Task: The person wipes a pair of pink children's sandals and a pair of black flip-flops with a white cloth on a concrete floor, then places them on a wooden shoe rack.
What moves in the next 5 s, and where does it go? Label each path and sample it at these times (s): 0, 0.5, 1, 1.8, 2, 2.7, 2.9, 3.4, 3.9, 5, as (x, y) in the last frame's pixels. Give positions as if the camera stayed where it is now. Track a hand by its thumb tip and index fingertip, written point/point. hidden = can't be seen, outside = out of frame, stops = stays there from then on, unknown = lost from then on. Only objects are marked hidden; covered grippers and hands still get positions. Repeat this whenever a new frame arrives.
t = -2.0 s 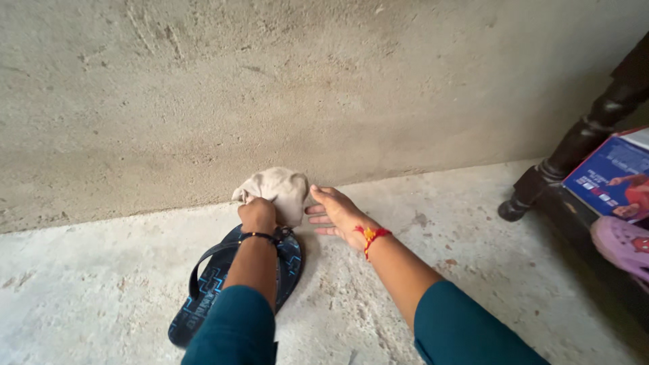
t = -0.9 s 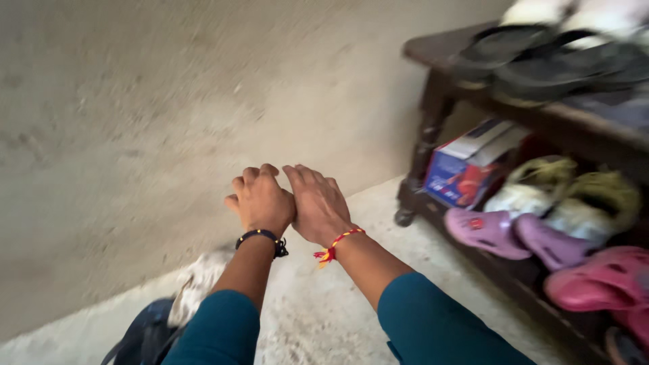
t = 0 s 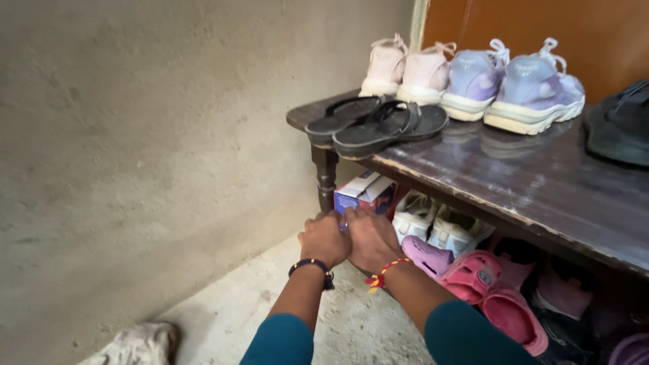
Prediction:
small lilac clog with red charm: (369, 261) (369, 261) (358, 250) (372, 249) (352, 242) (284, 314) stops
small lilac clog: (427, 255) (427, 255) (427, 255) (390, 242) (383, 245) (301, 293) (299, 297) (306, 295) stops
small bright pink clog: (471, 276) (471, 276) (471, 276) (471, 276) (471, 276) (471, 276) (471, 276) (471, 276) (426, 252) (233, 281)
small bright pink clog: (514, 319) (514, 319) (514, 319) (514, 319) (514, 319) (514, 319) (514, 319) (489, 302) (465, 285) (255, 299)
left hand: (343, 228)/(338, 218) (358, 228)/(345, 207) (350, 246)/(331, 234) (358, 247)/(364, 238) (347, 243)/(350, 234) (275, 298)/(278, 290) (278, 307)/(280, 305) (359, 258)/(363, 252) (425, 271)/(422, 241) (238, 300)/(219, 282)
right hand: (346, 241)/(347, 216) (359, 229)/(369, 211) (358, 232)/(368, 217) (396, 261)/(380, 228) (380, 250)/(369, 220) (293, 292)/(296, 266) (300, 301)/(294, 277) (381, 258)/(379, 251) (443, 266)/(421, 239) (260, 292)/(265, 276)

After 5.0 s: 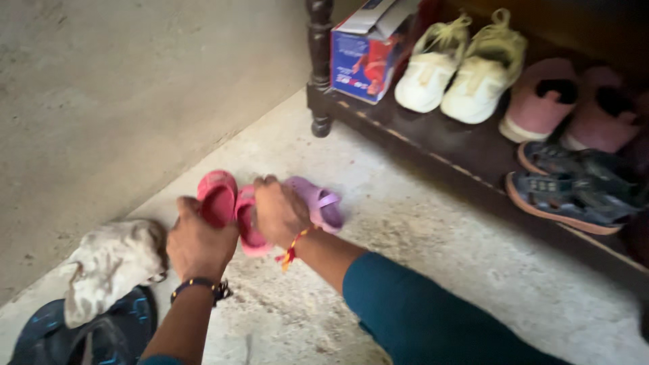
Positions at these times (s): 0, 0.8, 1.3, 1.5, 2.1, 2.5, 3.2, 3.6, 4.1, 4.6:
small bright pink clog: (217, 201) (209, 243) (209, 243) (209, 243) (209, 243) (209, 243) (209, 243) (209, 243) hidden hidden
small bright pink clog: (251, 221) (259, 266) stops
small dark sandal with orange sole: (566, 202) (566, 202) (567, 195) (572, 200) (390, 152) (245, 185) (222, 207) (222, 207) (222, 207) hidden
small dark sandal with orange sole: (573, 164) (573, 164) (547, 156) (550, 165) (422, 168) (270, 185) (265, 195) stops
left hand: (229, 224)/(198, 205) (369, 192)/(353, 172) (521, 179)/(516, 163) (541, 189)/(540, 171) (419, 170)/(398, 153) (253, 178)/(250, 173) (270, 189)/(253, 170) (446, 157)/(436, 143) outside (612, 177)/(645, 133)
right hand: (256, 210)/(258, 191) (379, 188)/(381, 167) (579, 179)/(615, 139) (576, 193)/(592, 159) (439, 171)/(446, 159) (274, 184)/(283, 168) (287, 199)/(280, 174) (444, 164)/(454, 141) outside outside

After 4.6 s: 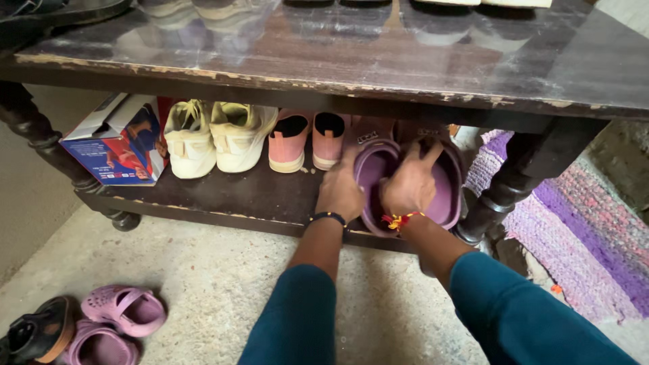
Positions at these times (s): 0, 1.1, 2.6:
large purple clog: (375, 177) (84, 327) outside
large purple clog: (436, 180) (153, 297) outside
left hand: (353, 188)/(357, 148) (66, 338)/(52, 280) outside
right hand: (386, 180)/(414, 143) (106, 324)/(105, 271) outside

